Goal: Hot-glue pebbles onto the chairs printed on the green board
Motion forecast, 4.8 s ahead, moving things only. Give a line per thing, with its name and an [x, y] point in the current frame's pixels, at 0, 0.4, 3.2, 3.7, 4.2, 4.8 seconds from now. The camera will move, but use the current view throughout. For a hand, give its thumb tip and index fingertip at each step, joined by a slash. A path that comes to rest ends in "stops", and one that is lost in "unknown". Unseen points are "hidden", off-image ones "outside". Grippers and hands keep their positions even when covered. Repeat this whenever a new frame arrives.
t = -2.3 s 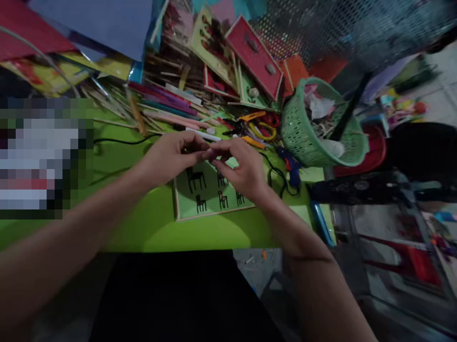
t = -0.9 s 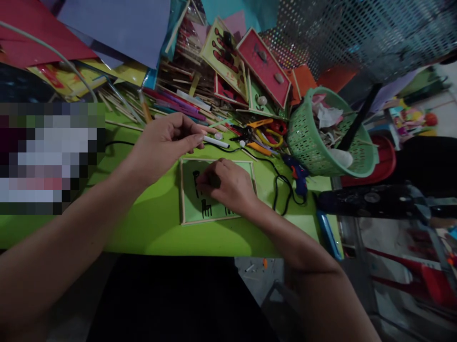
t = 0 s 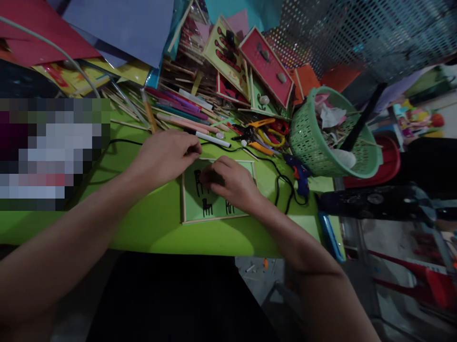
pinkish-brown pebble: [204, 178] [204, 177] [222, 133] stops
right hand: [209, 182]/[205, 178] [212, 177]/[210, 173] [314, 121]/[308, 105] [299, 130]/[292, 120] unknown

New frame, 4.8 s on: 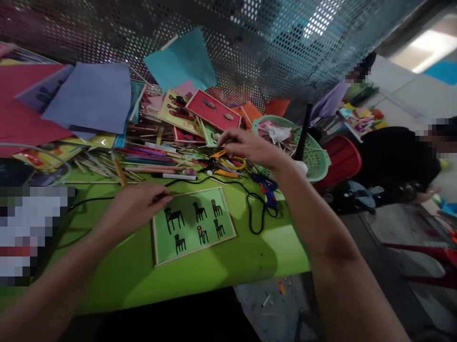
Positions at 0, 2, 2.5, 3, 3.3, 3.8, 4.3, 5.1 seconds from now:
light beige pebble: [218, 139] [195, 174] stops
dark grey flat pebble: hidden hidden hidden hidden [268, 142] [227, 144] [189, 158] [199, 180]
right hand: [228, 148]/[220, 146] [259, 152]/[253, 143] [260, 151]/[252, 147] [260, 154]/[254, 150] [263, 151]/[262, 149] [221, 156]/[220, 149] [191, 167]/[183, 159] [203, 183]/[200, 181]

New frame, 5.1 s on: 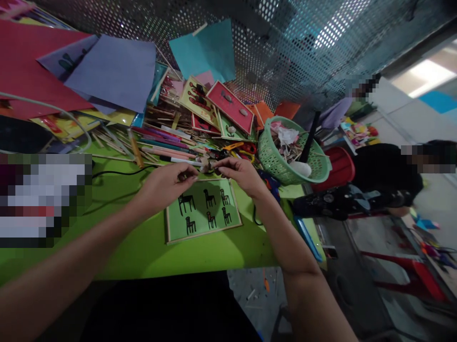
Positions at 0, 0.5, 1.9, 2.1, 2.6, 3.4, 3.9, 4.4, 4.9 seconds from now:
dark grey flat pebble: [214, 167] [222, 182] [217, 183] [216, 183] [215, 184] [215, 190] stops
left hand: [198, 178]/[196, 178] [222, 182]/[218, 182] [216, 187]/[216, 190] [217, 188]/[219, 188] [217, 188]/[217, 185] [217, 191]/[216, 190] [214, 193]/[216, 191] stops
right hand: [218, 170]/[214, 169] [222, 183]/[225, 179] [220, 188]/[220, 182] [219, 187]/[220, 184] [217, 189]/[221, 186] [216, 191]/[220, 192] stops

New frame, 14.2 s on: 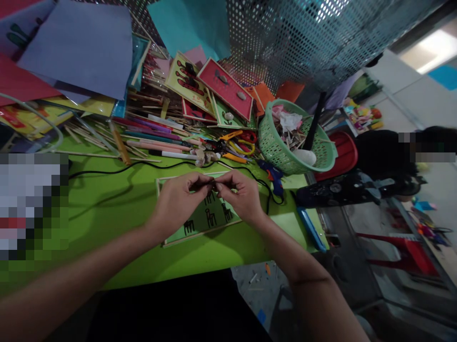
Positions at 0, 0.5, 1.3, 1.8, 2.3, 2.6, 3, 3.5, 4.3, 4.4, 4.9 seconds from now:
right hand: [217, 185]/[215, 186] [217, 184]/[219, 187] [217, 185]/[218, 184] [217, 182]/[219, 179] [218, 182]/[224, 192] [219, 180]/[222, 194] [220, 182]/[222, 194] [217, 183]/[222, 192] [222, 180]/[225, 191] [222, 177]/[223, 189] [219, 183]/[222, 193]

